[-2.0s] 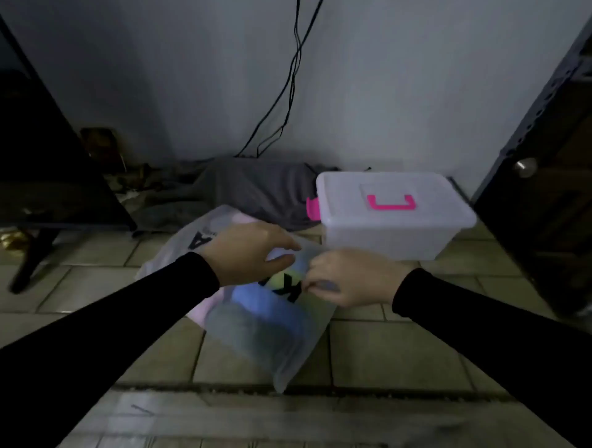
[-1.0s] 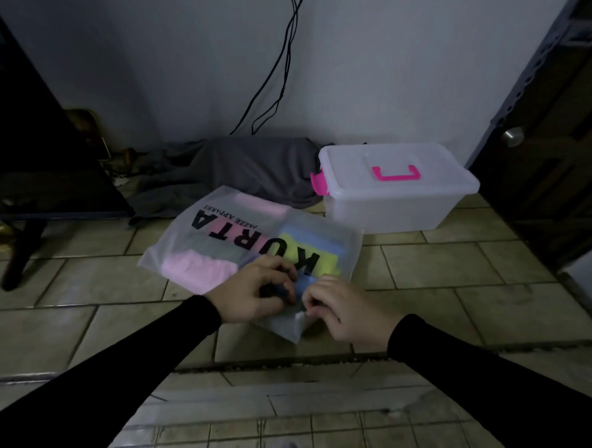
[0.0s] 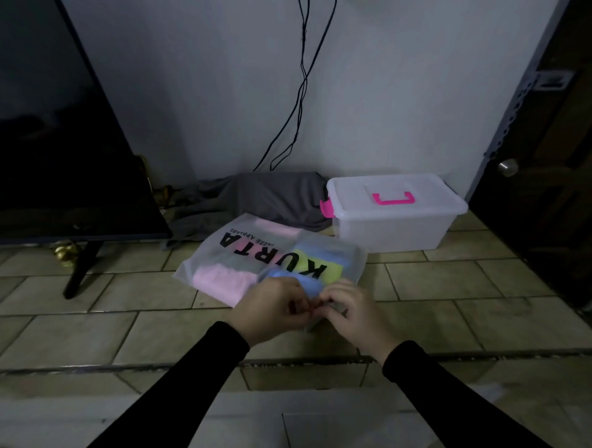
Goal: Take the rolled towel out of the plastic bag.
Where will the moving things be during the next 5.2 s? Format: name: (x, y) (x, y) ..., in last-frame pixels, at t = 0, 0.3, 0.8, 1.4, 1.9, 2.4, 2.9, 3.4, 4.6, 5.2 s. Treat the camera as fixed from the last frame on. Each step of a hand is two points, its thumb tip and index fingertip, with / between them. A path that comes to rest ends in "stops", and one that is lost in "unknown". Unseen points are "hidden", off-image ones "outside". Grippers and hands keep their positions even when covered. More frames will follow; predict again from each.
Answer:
frosted plastic bag with black lettering: (270, 262) (270, 257) (275, 254) (275, 263) (287, 287) (284, 289) (291, 285) (289, 286) stops
yellow-green rolled towel: (316, 268) (316, 268) (316, 268) (316, 268) (316, 268) (316, 268) (331, 270) (369, 277) (438, 263) (438, 263)
blue rolled towel: (291, 279) (291, 279) (291, 279) (291, 279) (291, 279) (291, 279) (291, 279) (291, 279) (329, 276) (353, 281)
left hand: (319, 312)/(309, 314) (314, 289)/(302, 295) (304, 267)/(289, 277) (326, 289)/(318, 297) (282, 273)/(238, 244) (294, 278)/(252, 267) (271, 272)/(256, 269) (271, 270)/(252, 269) (259, 270)/(252, 267) (260, 270)/(253, 269)
right hand: (315, 306)/(314, 306) (350, 284)/(345, 287) (370, 272)/(370, 268) (354, 259)/(356, 278) (353, 286)/(358, 297) (352, 274)/(349, 273) (357, 291)/(355, 274) (381, 283)/(387, 267) (349, 298)/(344, 283) (369, 299)/(372, 275)

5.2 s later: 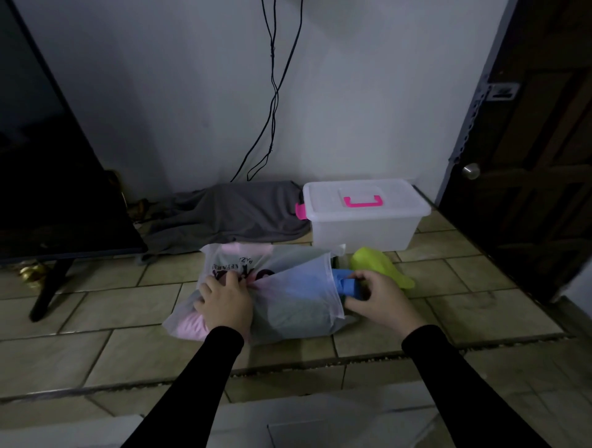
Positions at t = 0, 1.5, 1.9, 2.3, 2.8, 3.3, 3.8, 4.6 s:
blue rolled towel: (324, 285) (372, 281) (385, 270) (438, 299) stops
blue rolled towel: (302, 264) (302, 264) (302, 264) (353, 284) (366, 278) (371, 273) stops
dark green rolled towel: hidden hidden hidden hidden hidden hidden (336, 266) (388, 262)
right hand: (344, 302)/(347, 278) (370, 297)/(384, 272) (385, 294)/(399, 267) (335, 304)/(334, 287) (363, 295)/(361, 287) (323, 276)/(322, 255) (329, 278)/(337, 259) (380, 282)/(404, 279)

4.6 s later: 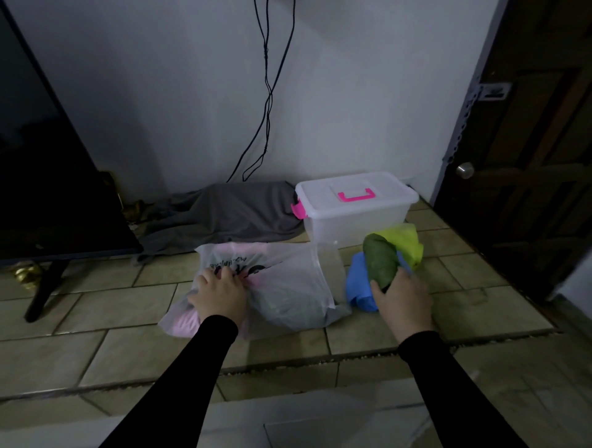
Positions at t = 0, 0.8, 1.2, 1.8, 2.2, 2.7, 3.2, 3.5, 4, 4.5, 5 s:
frosted plastic bag with black lettering: (259, 290) (258, 290) (260, 292) (261, 290) (260, 292) (262, 292) (272, 290) (262, 274) (246, 272) (238, 266) (235, 282)
dark green rolled towel: (380, 260) (418, 263) stops
dark green rolled towel: (290, 309) (290, 309) (297, 312) (371, 264) (378, 255) (385, 258) stops
left hand: (232, 276)/(224, 277) (227, 283)/(223, 279) (231, 278)/(224, 279) (230, 279)/(223, 281) (231, 279)/(222, 282) (217, 267)/(199, 270) (202, 264)/(206, 278) (197, 211)/(205, 223) (202, 196)/(200, 207) (206, 182)/(203, 188) (201, 248)/(189, 241)
right hand: (373, 279)/(396, 276) (315, 295)/(318, 301) (308, 327)/(306, 295) (369, 293)/(376, 262) (376, 287)/(386, 256) (325, 257)/(335, 274) (345, 242)/(341, 252) (345, 251)/(337, 259) (319, 264)/(315, 277) (311, 268)/(309, 276) (301, 266)/(300, 273)

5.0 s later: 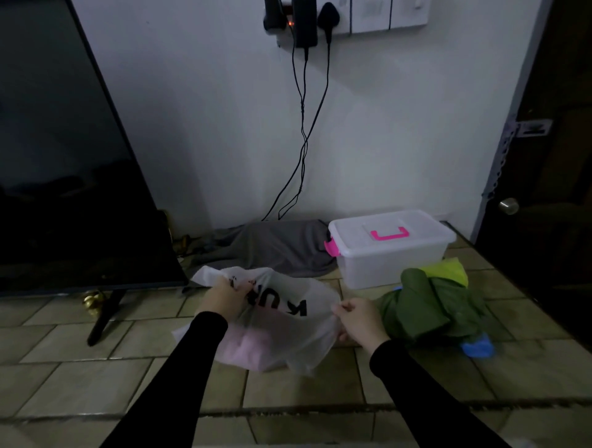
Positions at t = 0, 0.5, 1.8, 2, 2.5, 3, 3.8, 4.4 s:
frosted plastic bag with black lettering: (270, 319) (283, 323) (277, 325) (281, 322) (280, 321) (275, 321) stops
red rolled towel: hidden hidden (306, 319) (323, 316) (350, 310) (327, 298) stops
dark green rolled towel: hidden hidden (310, 300) (310, 300) (310, 300) (309, 315) (367, 300) (377, 306)
left hand: (240, 284)/(230, 276) (251, 284)/(239, 279) (272, 304)/(265, 298) (273, 302)/(265, 296) (270, 303)/(267, 298) (269, 303)/(268, 297) (265, 302)/(266, 296) (236, 299)/(243, 305)
right hand: (334, 306)/(333, 313) (338, 301)/(340, 306) (308, 334)/(325, 330) (345, 328)/(355, 323) (372, 331)/(379, 317) (321, 336)/(324, 309) (357, 316)/(372, 299) (335, 315)/(334, 321)

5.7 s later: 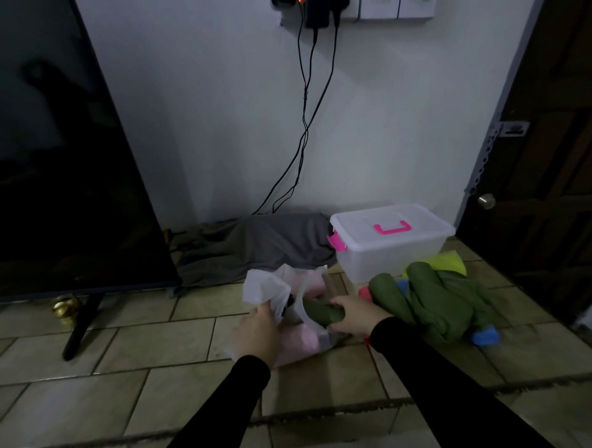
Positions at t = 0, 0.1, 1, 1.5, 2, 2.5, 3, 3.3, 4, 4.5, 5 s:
frosted plastic bag with black lettering: (289, 314) (289, 313) (286, 311) (275, 316) (276, 313) (275, 313) (279, 312) (277, 311) (275, 311) (271, 313) (266, 319)
dark green rolled towel: (321, 311) (323, 314) (360, 321) (359, 337) stops
light pink rolled towel: (303, 282) (303, 282) (303, 282) (291, 295) (290, 291) (300, 293) (359, 296) (363, 299) (376, 305) stops
light pink loosely rolled towel: (294, 342) (294, 342) (294, 342) (294, 342) (294, 342) (294, 342) (294, 342) (294, 342) (294, 342) (272, 342) (331, 303)
left hand: (274, 317)/(268, 304) (275, 316)/(268, 301) (263, 319)/(260, 303) (247, 319)/(247, 303) (248, 309)/(246, 300) (249, 310)/(246, 301) (249, 309)/(247, 297) (246, 313)/(244, 301) (256, 314)/(238, 308) (255, 317)/(237, 316) (267, 322)/(221, 289)
right hand: (329, 328)/(327, 311) (330, 335)/(332, 321) (347, 349)/(350, 319) (316, 303)/(314, 302) (303, 298)/(314, 288) (308, 313)/(317, 290) (356, 315)/(373, 298) (351, 304)/(363, 286) (309, 342)/(304, 317) (304, 332)/(291, 317) (343, 306)/(347, 285)

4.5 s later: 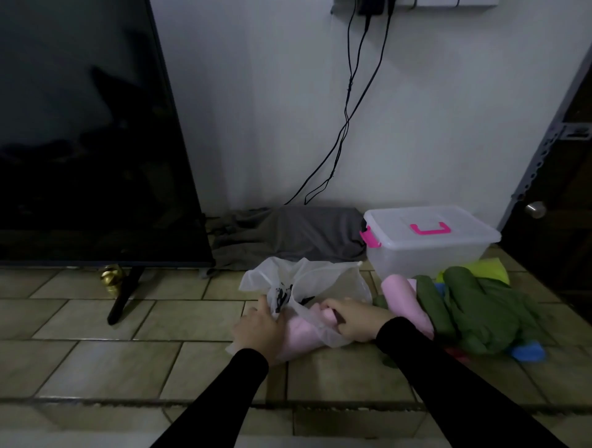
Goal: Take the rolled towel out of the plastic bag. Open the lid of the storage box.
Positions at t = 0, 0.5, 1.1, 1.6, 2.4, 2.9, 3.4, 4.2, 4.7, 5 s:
frosted plastic bag with black lettering: (298, 303) (293, 307) (270, 306) (255, 305) (245, 296) stops
light pink loosely rolled towel: (308, 328) (364, 297) (375, 293) (355, 305) (350, 300) stops
translucent box lid with pink handle: (430, 226) (430, 226) (430, 226) (430, 226) (430, 226) (432, 224) (429, 228) (480, 182) (541, 228) (584, 260)
left hand: (284, 304)/(266, 301) (296, 311)/(253, 273) (305, 325)/(288, 305) (310, 324)/(292, 315) (394, 263)/(382, 259) (401, 233)/(380, 231) (382, 232)/(376, 236) (426, 175)/(421, 157) (527, 240)/(549, 238) (583, 281)/outside
right hand: (332, 324)/(319, 308) (374, 303)/(379, 282) (365, 305)/(383, 289) (343, 327)/(363, 316) (439, 257)/(448, 237) (474, 227)/(483, 226) (474, 233)/(478, 243) (534, 174)/(526, 189) (545, 222)/(541, 228) (574, 254)/(579, 255)

